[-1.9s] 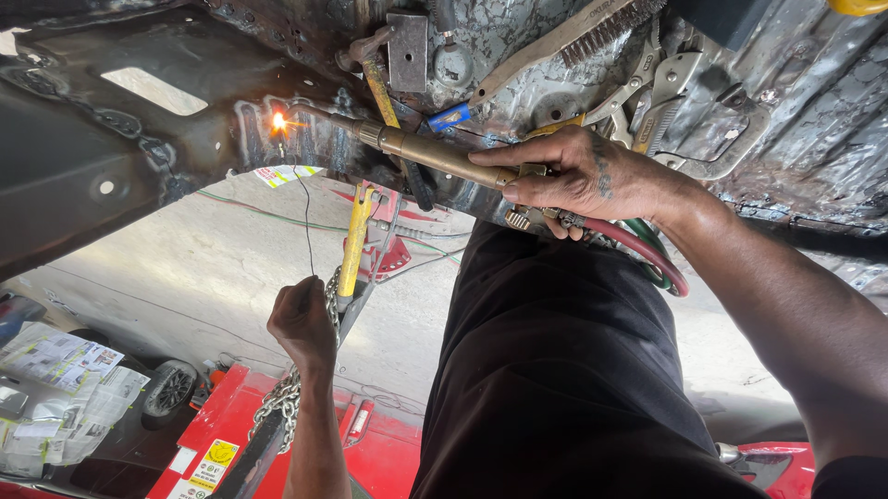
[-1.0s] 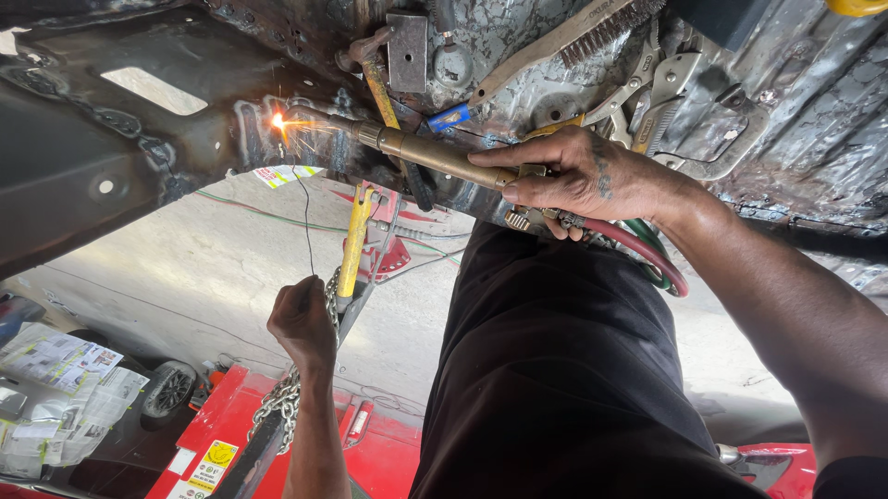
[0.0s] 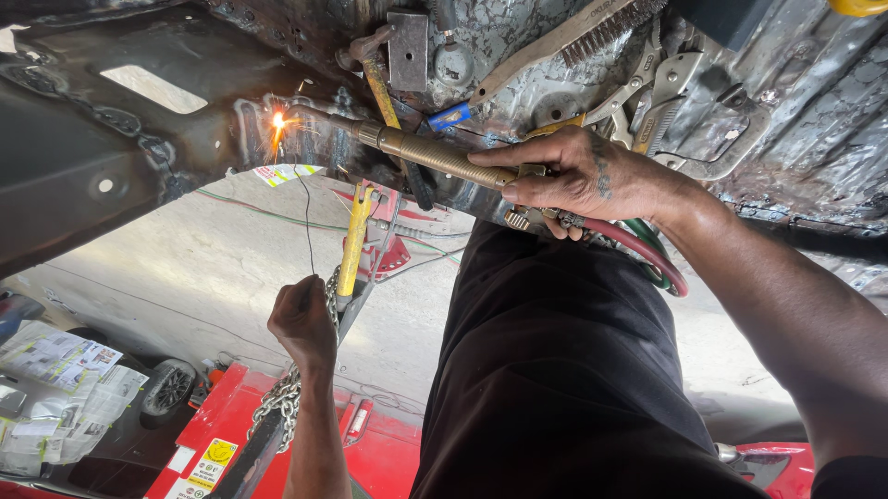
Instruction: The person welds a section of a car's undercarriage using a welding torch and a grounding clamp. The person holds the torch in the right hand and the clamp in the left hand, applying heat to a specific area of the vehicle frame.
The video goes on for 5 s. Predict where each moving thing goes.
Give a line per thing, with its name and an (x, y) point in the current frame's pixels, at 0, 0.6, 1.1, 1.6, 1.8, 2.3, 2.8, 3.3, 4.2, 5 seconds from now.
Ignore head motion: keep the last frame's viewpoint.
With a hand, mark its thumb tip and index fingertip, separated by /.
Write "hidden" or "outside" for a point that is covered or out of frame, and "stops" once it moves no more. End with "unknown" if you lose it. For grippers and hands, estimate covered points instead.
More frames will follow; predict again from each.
thin bent filler wire: (307, 212) (305, 210) (305, 210) (305, 209) (305, 209) (304, 210) (303, 209) (303, 209) (340, 223) (333, 227)
left hand: (319, 283)/(317, 278) (317, 280)/(317, 275) (317, 281)/(316, 276) (317, 280)/(315, 274) (317, 280)/(315, 275) (317, 281)/(315, 275) (315, 279)/(314, 274) (320, 278)/(319, 274) (366, 290)/(365, 285) (361, 277)/(360, 272)

